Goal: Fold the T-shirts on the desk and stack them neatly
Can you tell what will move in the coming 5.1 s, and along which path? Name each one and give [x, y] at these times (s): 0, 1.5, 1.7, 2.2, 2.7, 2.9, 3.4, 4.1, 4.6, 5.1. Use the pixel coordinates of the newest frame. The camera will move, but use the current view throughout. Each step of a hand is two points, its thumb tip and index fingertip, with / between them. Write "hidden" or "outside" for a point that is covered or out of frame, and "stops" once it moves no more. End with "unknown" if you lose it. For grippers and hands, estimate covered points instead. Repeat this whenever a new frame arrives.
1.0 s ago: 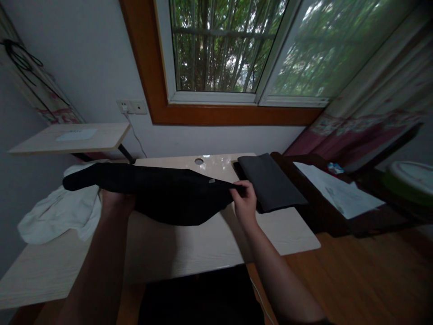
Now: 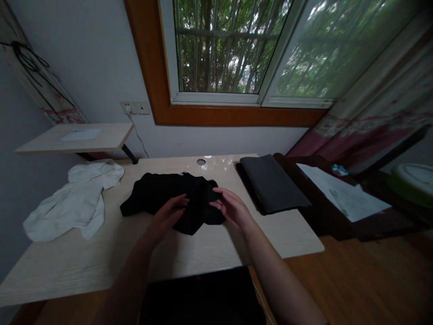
black Nike T-shirt: [181, 195] [180, 212] [179, 209] [192, 203] [188, 194] [187, 194] [187, 196] [187, 188] [195, 185] [194, 186]
left hand: [182, 214]/[182, 196] [156, 191]/[158, 195] [147, 190]/[151, 189] [136, 177]/[138, 176] [135, 181]/[123, 166] [155, 200]/[161, 194] [167, 211]/[176, 210] [145, 172]/[152, 168] [176, 201]/[175, 192] [159, 190]/[162, 187]
right hand: [222, 193]/[216, 190] [214, 204]/[218, 213] [226, 195]/[227, 202] [241, 184]/[234, 185] [240, 182]/[243, 168] [232, 189]/[232, 186] [216, 214]/[209, 211] [215, 172]/[212, 163] [204, 214]/[203, 203] [223, 196]/[221, 196]

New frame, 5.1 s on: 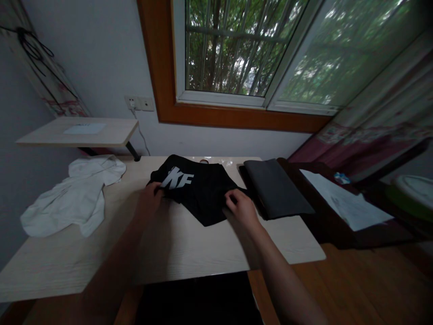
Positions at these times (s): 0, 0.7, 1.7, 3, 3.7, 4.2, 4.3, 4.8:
black Nike T-shirt: [198, 188] [188, 190] [195, 191] [192, 192] [194, 195] [196, 217] stops
left hand: [161, 189]/[164, 186] [140, 180]/[137, 171] [148, 195]/[151, 187] [168, 205]/[165, 207] [152, 210]/[152, 210] [167, 205]/[170, 200] [172, 205]/[175, 197] [172, 211]/[173, 198]
right hand: [227, 199]/[225, 199] [220, 214]/[217, 212] [215, 200]/[209, 197] [227, 207]/[221, 199] [244, 194]/[239, 193] [239, 194]/[235, 191] [238, 196]/[235, 189] [233, 197]/[232, 195]

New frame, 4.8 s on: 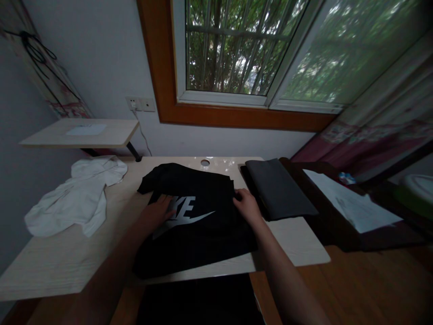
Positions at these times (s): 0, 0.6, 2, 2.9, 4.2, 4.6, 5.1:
black Nike T-shirt: [195, 220] [196, 228] [190, 247] [189, 234] [176, 230] [179, 226] [179, 227]
left hand: [173, 211]/[173, 199] [164, 202]/[159, 210] [158, 189]/[158, 184] [149, 182]/[148, 175] [162, 199]/[162, 195] [164, 195]/[162, 184] [163, 196]/[162, 186]
right hand: [234, 197]/[232, 195] [244, 195]/[238, 195] [229, 220]/[226, 216] [234, 189]/[231, 186] [220, 202]/[220, 193] [226, 197]/[227, 186] [217, 187]/[213, 180]

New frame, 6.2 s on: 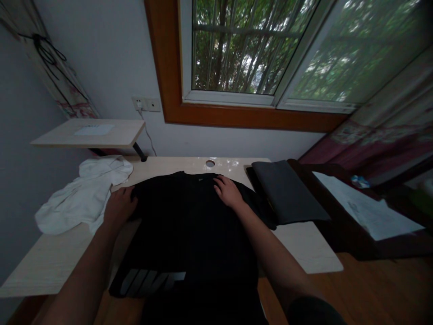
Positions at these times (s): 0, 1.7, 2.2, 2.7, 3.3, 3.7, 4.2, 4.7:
black Nike T-shirt: [188, 229] [177, 228] [177, 227] [178, 228] [181, 227] [180, 225] stops
left hand: [135, 196]/[134, 188] [135, 175]/[133, 177] [130, 188]/[129, 182] unknown
right hand: [215, 186]/[213, 179] [212, 178]/[215, 177] [232, 193]/[229, 188] [242, 181]/[244, 180] [194, 186]/[192, 181] [201, 183]/[199, 176] [224, 184]/[219, 181] [228, 191]/[227, 184]

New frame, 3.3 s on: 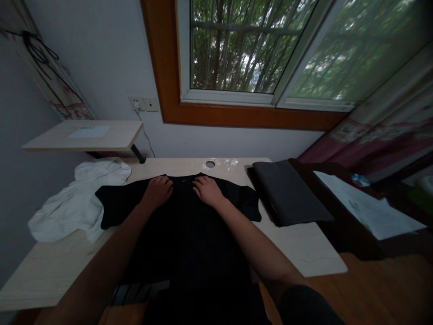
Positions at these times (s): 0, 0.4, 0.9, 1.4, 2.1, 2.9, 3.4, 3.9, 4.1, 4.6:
black Nike T-shirt: [181, 231] [181, 229] [179, 230] [178, 229] [184, 226] [186, 231] [184, 238] [184, 244] stops
left hand: [172, 188]/[172, 187] [159, 186]/[160, 179] [153, 188]/[155, 180] [151, 192]/[152, 188] [159, 189]/[155, 179] [159, 194]/[157, 183] [157, 210]/[155, 196] [151, 207]/[148, 200] [164, 200]/[162, 196] [197, 198]/[193, 195]
right hand: [194, 188]/[192, 183] [201, 185]/[199, 178] [224, 186]/[220, 182] [230, 192]/[228, 186] [229, 186]/[227, 175] [232, 192]/[231, 181] [232, 194]/[232, 192] [208, 198]/[203, 187] [213, 194]/[208, 187] [210, 196]/[205, 188]

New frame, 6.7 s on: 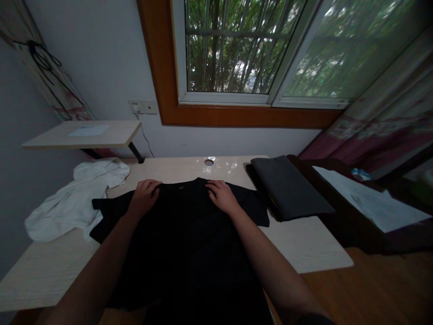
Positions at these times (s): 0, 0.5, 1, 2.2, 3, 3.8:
black Nike T-shirt: [183, 240] [183, 238] [183, 237] [182, 234] [181, 230] [187, 225]
left hand: [159, 190]/[163, 184] [161, 184]/[159, 182] [163, 180]/[161, 182] [162, 191]/[162, 180] [157, 197]/[158, 188] [163, 185]/[159, 175]
right hand: [210, 192]/[205, 186] [199, 181]/[200, 176] [200, 177]/[200, 176] [206, 182]/[204, 172] [224, 191]/[224, 180] [223, 178]/[224, 170]

